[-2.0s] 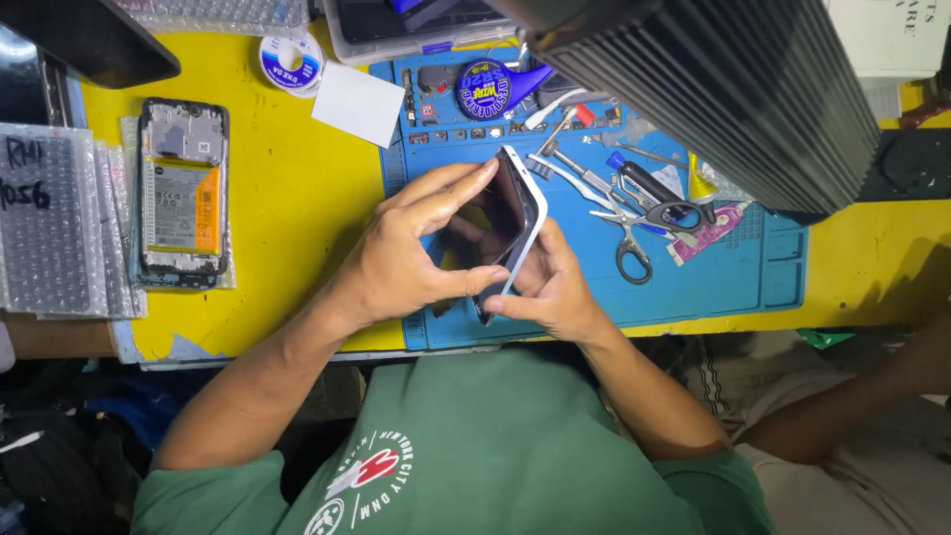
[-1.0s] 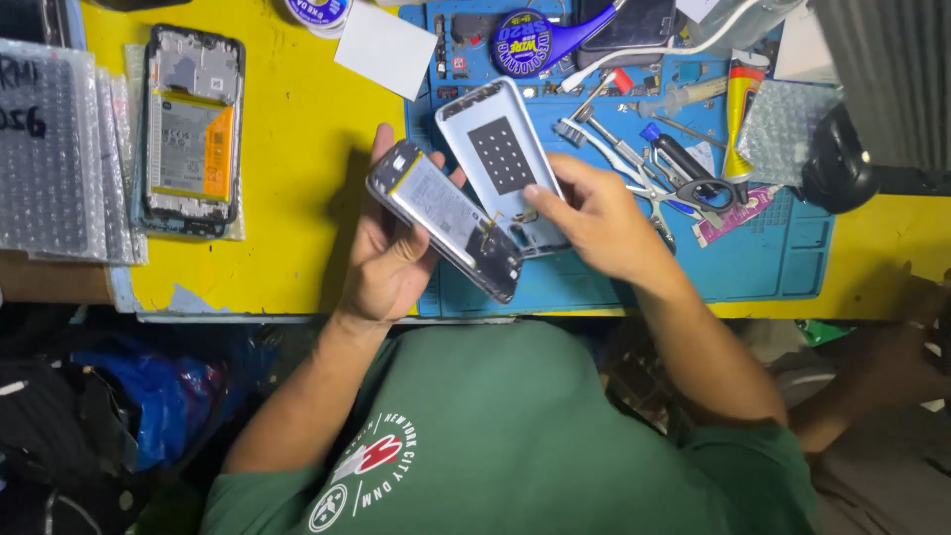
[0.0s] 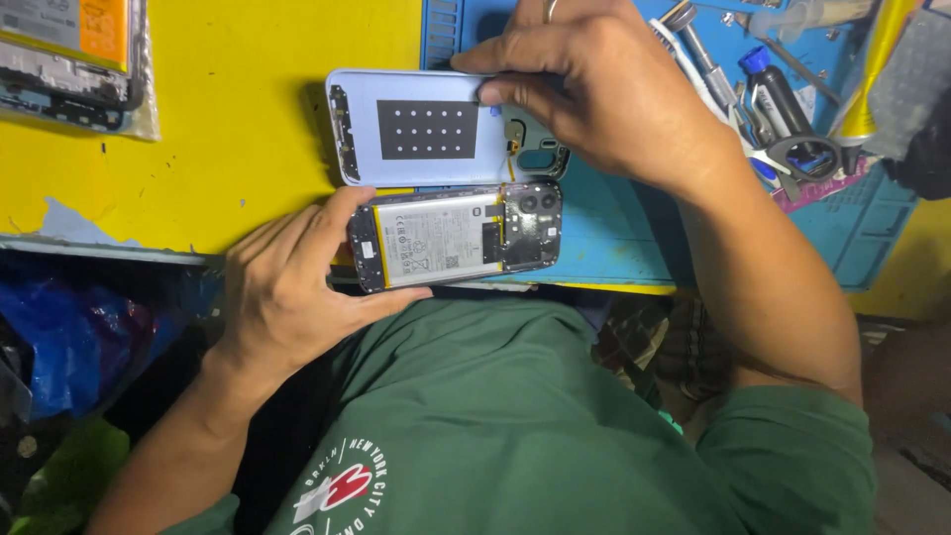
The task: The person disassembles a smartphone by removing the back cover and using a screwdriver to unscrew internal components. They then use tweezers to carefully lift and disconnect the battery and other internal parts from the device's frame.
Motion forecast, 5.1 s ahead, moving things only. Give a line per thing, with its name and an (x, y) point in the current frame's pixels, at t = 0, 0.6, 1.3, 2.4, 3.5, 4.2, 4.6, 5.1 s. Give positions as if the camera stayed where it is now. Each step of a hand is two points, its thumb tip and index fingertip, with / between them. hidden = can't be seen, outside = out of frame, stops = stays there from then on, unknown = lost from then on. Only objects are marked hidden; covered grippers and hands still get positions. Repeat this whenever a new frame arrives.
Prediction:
light blue phone back cover: (446, 128) (464, 116) (464, 116) (478, 119) (503, 110) (520, 136) (517, 133) (518, 123)
black phone body with silver battery: (456, 235) (471, 230) (480, 220) (486, 225) stops
small SIM card tray: hidden hidden (622, 130) (507, 131) stops
left hand: (427, 284)/(360, 194) (448, 276)/(380, 188) (456, 270)/(389, 175) (450, 274)/(395, 200) (486, 138)/(530, 17) (489, 142)/(514, 95) (491, 140)/(538, 85) (547, 97)/(510, 133)
right hand: (478, 87)/(454, 63) (525, 90)/(521, 50) (632, 124)/(667, 136) (600, 81)/(606, 81) (652, 149)/(662, 124) (544, 148)/(591, 19) (544, 144)/(580, 32) (547, 142)/(581, 44)

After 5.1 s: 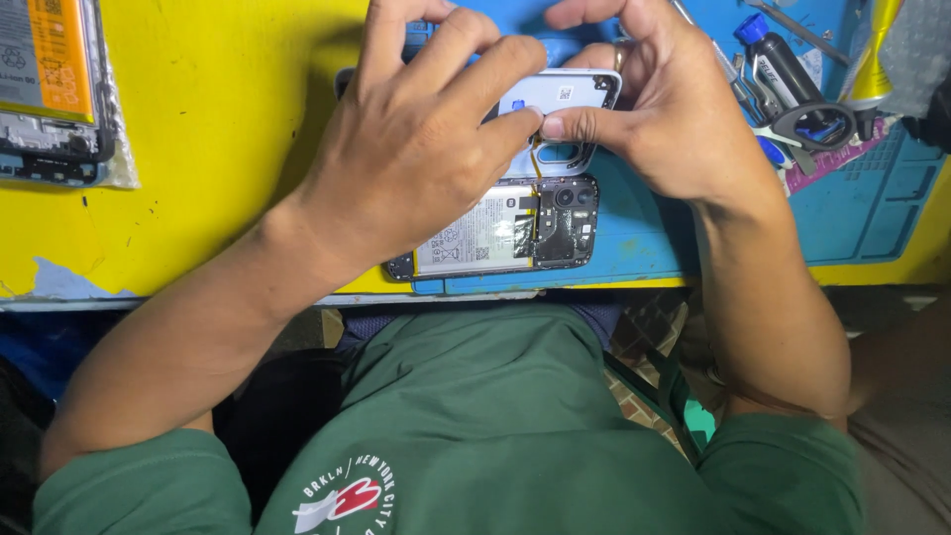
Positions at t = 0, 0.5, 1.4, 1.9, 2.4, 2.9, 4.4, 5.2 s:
light blue phone back cover: (508, 116) (486, 119) (486, 103) (486, 107) (501, 73) stops
gray precision screwdriver: (730, 71) hidden hidden hidden (658, 197) (634, 193) hidden (727, 208)
left hand: (534, 85)/(500, 127) (539, 124)/(516, 131) (547, 225)/(540, 220) (472, 78)/(483, 55) (544, 112)/(528, 115) (535, 183)/(530, 188) (510, 219)/(553, 162) (506, 79)/(476, 60)
right hand: (540, 133)/(565, 26) (547, 109)/(541, 34) unknown

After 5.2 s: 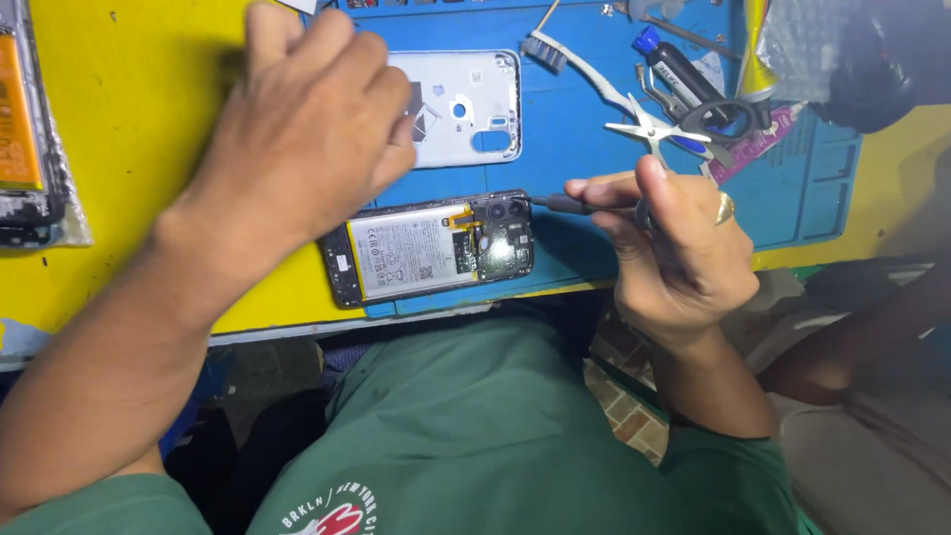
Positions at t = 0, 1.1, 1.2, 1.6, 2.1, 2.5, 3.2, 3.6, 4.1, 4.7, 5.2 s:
gray precision screwdriver: (594, 208) hidden hidden hidden hidden hidden (603, 204) (579, 203) (603, 216) (585, 208) (608, 238)
left hand: (414, 116)/(385, 102) (462, 214)/(447, 216) (471, 212)/(449, 211) (467, 212)/(476, 214) (480, 210)/(450, 227) (509, 200)/(475, 210) (505, 179)/(487, 180) (392, 108)/(368, 114) (491, 181)/(476, 186) (503, 186)/(492, 193) (512, 168)/(504, 193)
right hand: (601, 202)/(648, 167) (603, 244)/(565, 229) (591, 242)/(570, 220) (560, 256)/(557, 249) (597, 233)/(577, 236) (636, 208)/(647, 163) (598, 202)/(644, 175) (573, 222)/(594, 193) (583, 214)/(576, 208) (606, 214)/(621, 188) (638, 237)/(686, 213)

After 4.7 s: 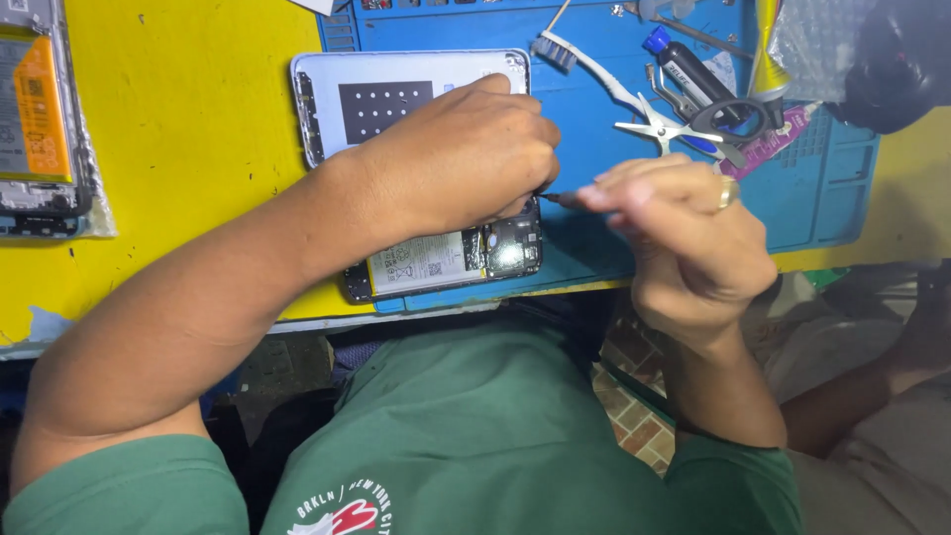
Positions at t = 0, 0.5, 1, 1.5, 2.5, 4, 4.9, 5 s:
gray precision screwdriver: (594, 202) (617, 232) (609, 234) (588, 248) (611, 260) (588, 279) (603, 302) (600, 301)
left hand: (514, 183)/(503, 190) (522, 167)/(515, 191) (508, 153)/(503, 144) (399, 102)/(381, 97) (540, 206)/(521, 231) (513, 214)/(494, 213) (526, 223)/(512, 243) (539, 222)/(521, 241)
right hand: (616, 208)/(630, 181) (647, 232)/(695, 205) (637, 237)/(679, 207) (609, 241)/(609, 246) (598, 274)/(635, 261) (596, 282)/(598, 284) (636, 310)/(673, 308) (632, 312)/(667, 303)

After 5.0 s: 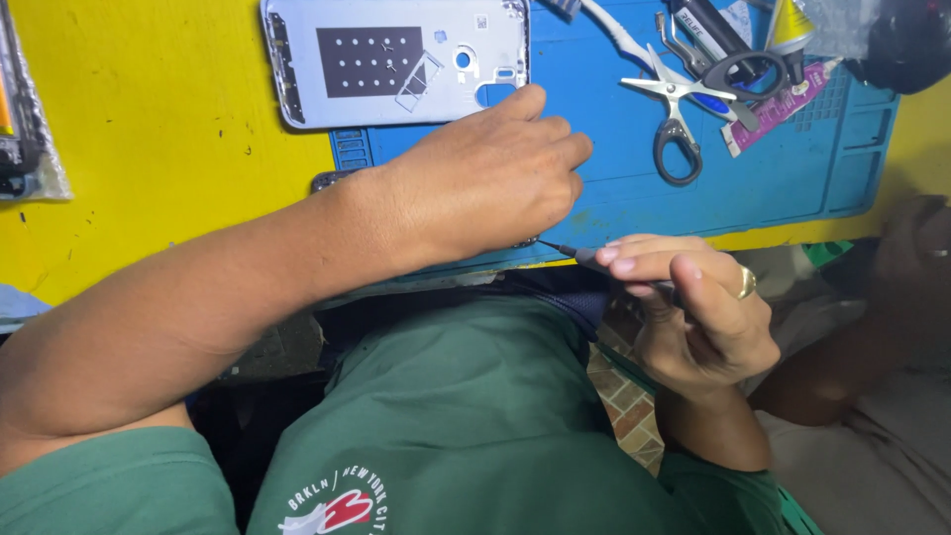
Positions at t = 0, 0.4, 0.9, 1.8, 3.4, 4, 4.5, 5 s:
gray precision screwdriver: (609, 266) (612, 275) (599, 274) hidden (550, 267) (508, 274) (526, 279) (524, 307)
left hand: (540, 188)/(521, 208) (535, 141)/(513, 123) (362, 35)/(358, 25) (534, 250)/(511, 265) unknown
right hand: (642, 279)/(686, 265) (596, 290)/(645, 287) (612, 278)/(620, 292) (669, 318)/(645, 297) (561, 280)/(602, 266) (505, 318)/(516, 303) (532, 299)/(536, 296) (537, 334)/(542, 327)

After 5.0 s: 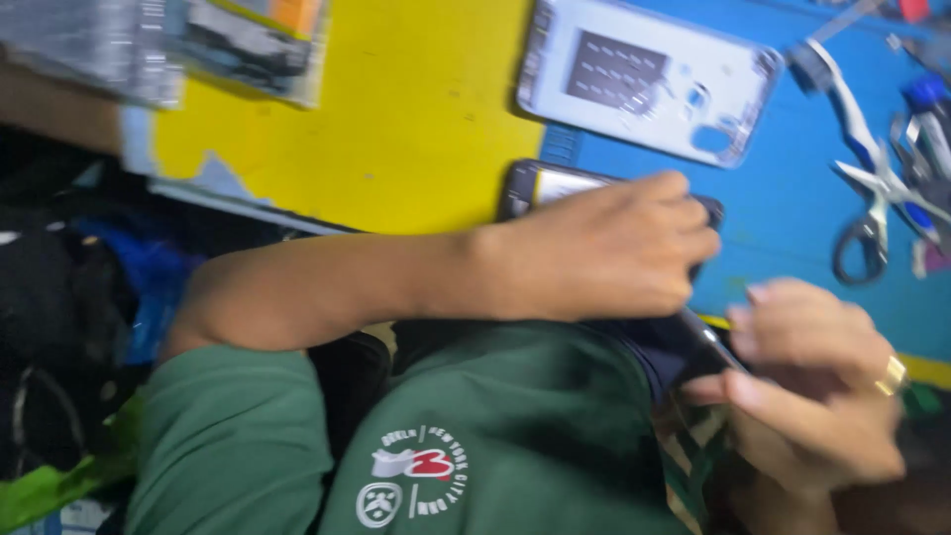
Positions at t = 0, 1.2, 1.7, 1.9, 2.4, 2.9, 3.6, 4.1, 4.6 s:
gray precision screwdriver: (716, 349) (755, 294) (753, 300) (751, 298) (745, 302) (746, 304) (841, 300) (778, 261) (787, 260)
left hand: (672, 274)/(647, 288) (639, 79)/(643, 71) (674, 207)/(647, 232) (673, 192)/(646, 225) (661, 217)/(614, 244) (661, 215)/(626, 247) (693, 231)/(659, 237) unknown
right hand: (721, 380)/(733, 374) (745, 298)/(845, 306) (712, 298)/(773, 314) (738, 321)/(749, 306) (720, 323)/(734, 330) (736, 334)/(733, 334) (865, 318)/outside (796, 266)/(860, 267) (797, 301)/(792, 260)

